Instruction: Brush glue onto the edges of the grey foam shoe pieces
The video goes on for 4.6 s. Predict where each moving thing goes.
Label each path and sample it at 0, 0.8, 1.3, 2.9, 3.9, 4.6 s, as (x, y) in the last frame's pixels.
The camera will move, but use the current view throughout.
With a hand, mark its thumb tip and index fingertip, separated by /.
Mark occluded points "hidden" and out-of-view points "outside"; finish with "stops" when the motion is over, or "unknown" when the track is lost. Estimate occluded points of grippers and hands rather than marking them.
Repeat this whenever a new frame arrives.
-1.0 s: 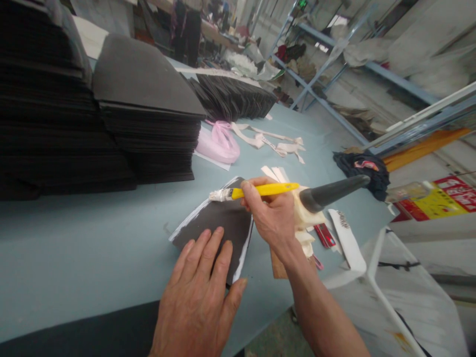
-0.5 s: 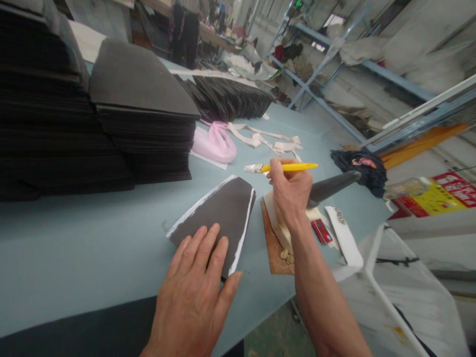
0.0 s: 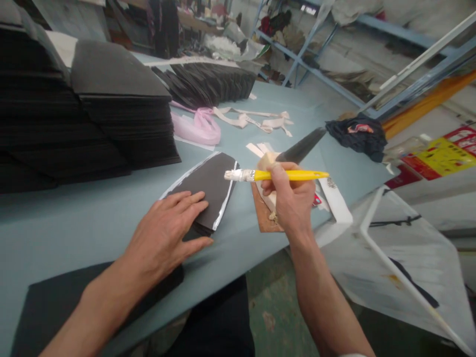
yellow-handled glue brush: (274, 176) (283, 224) (335, 258) (159, 335) (192, 303) (188, 270)
grey foam shoe piece: (205, 190) (212, 182) (213, 172) hidden outside (25, 320)
left hand: (209, 238)/(207, 206) (200, 210)/(203, 202) (196, 190)/(203, 179) unknown
right hand: (270, 163)/(267, 172) (291, 211)/(278, 218) (324, 253)/(312, 247) outside (162, 316)/(163, 336) (161, 281)/(158, 298)

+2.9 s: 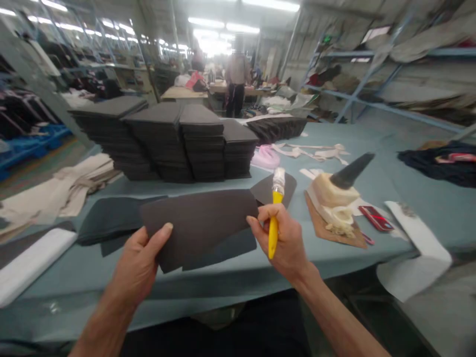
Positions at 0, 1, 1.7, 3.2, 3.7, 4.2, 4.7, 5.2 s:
yellow-handled glue brush: (276, 210) (268, 245) (272, 216) (261, 221) (262, 213) (298, 199) (306, 180) (289, 196)
grey foam shoe piece: (201, 224) (209, 240) (211, 216) (214, 230) (219, 227) (222, 196) (225, 180) (240, 193)
dark fabric shoe panel: (216, 252) (216, 252) (216, 252) (216, 252) (216, 252) (216, 252) (210, 244) (202, 248)
right hand: (245, 220)/(255, 225) (250, 248)/(251, 257) (254, 223)/(255, 228) (256, 232)/(252, 236) (261, 229)/(254, 233) (272, 216)/(274, 226) (276, 205)/(280, 215) (266, 211)/(273, 217)

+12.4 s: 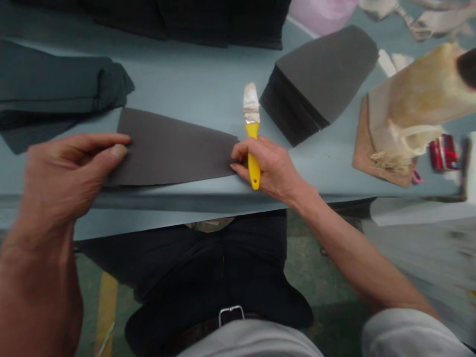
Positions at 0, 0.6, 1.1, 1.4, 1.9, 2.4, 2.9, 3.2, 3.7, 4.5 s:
left hand: (119, 149)/(121, 137) (129, 151)/(134, 136) (129, 154)/(135, 140) (130, 156)/(137, 142) (133, 157)/(139, 145) (130, 156)/(137, 146) (132, 157)/(139, 145) (131, 157)/(139, 146) (133, 157)/(139, 146) (138, 159)/(142, 151)

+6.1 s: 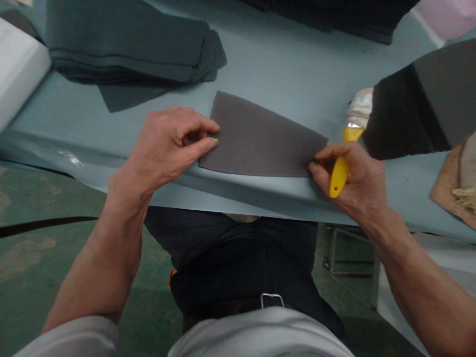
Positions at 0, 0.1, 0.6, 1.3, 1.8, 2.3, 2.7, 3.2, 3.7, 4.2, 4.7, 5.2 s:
yellow-handled glue brush: (350, 142) (350, 142) (350, 141) (353, 148) (330, 151) (331, 151) (348, 138) (272, 130) (287, 134) (329, 143) (329, 150) (292, 140)
grey foam shoe piece: (261, 141) (261, 141) (261, 142) (253, 149) (247, 145) stops
left hand: (216, 140)/(220, 135) (216, 141)/(220, 134) (214, 143)/(220, 137) (211, 140)/(218, 134) (212, 138)/(216, 132) (257, 141)/(259, 129) (252, 140)/(256, 128) (252, 138)/(249, 131) (255, 139)/(255, 128) (257, 140)/(257, 129) (254, 140)/(257, 130) (243, 142)/(252, 125)
right hand: (312, 167)/(313, 163) (312, 167)/(314, 162) (311, 167)/(315, 162) (310, 164)/(314, 163) (311, 162)/(299, 164) (311, 159)/(302, 163) (319, 148)/(306, 149) (257, 141)/(253, 122) (278, 153)/(266, 132) (314, 158)/(297, 151) (307, 161)/(296, 158) (278, 151)/(269, 148)

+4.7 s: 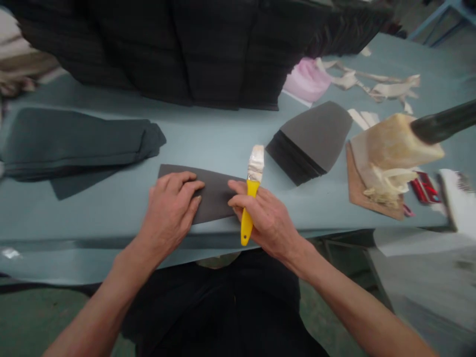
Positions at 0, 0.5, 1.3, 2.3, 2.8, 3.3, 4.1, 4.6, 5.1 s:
yellow-handled glue brush: (251, 194) (229, 189) (233, 191) (236, 191) (235, 188) (242, 189) (248, 184) (254, 188) (254, 190)
dark fabric panel with red-brown underside: (82, 137) (82, 137) (82, 137) (64, 130) (50, 125) (80, 161) (173, 203) (192, 202) (188, 199)
left hand: (198, 196)/(203, 185) (191, 199)/(198, 182) (213, 206)/(199, 175) unknown
right hand: (239, 206)/(229, 206) (221, 199)/(212, 199) (232, 204)/(214, 200) (225, 205)/(216, 201) (224, 204)/(219, 199) (224, 203)/(220, 200) (217, 194)/(232, 191) (235, 198)/(240, 194) (237, 202)/(239, 200)

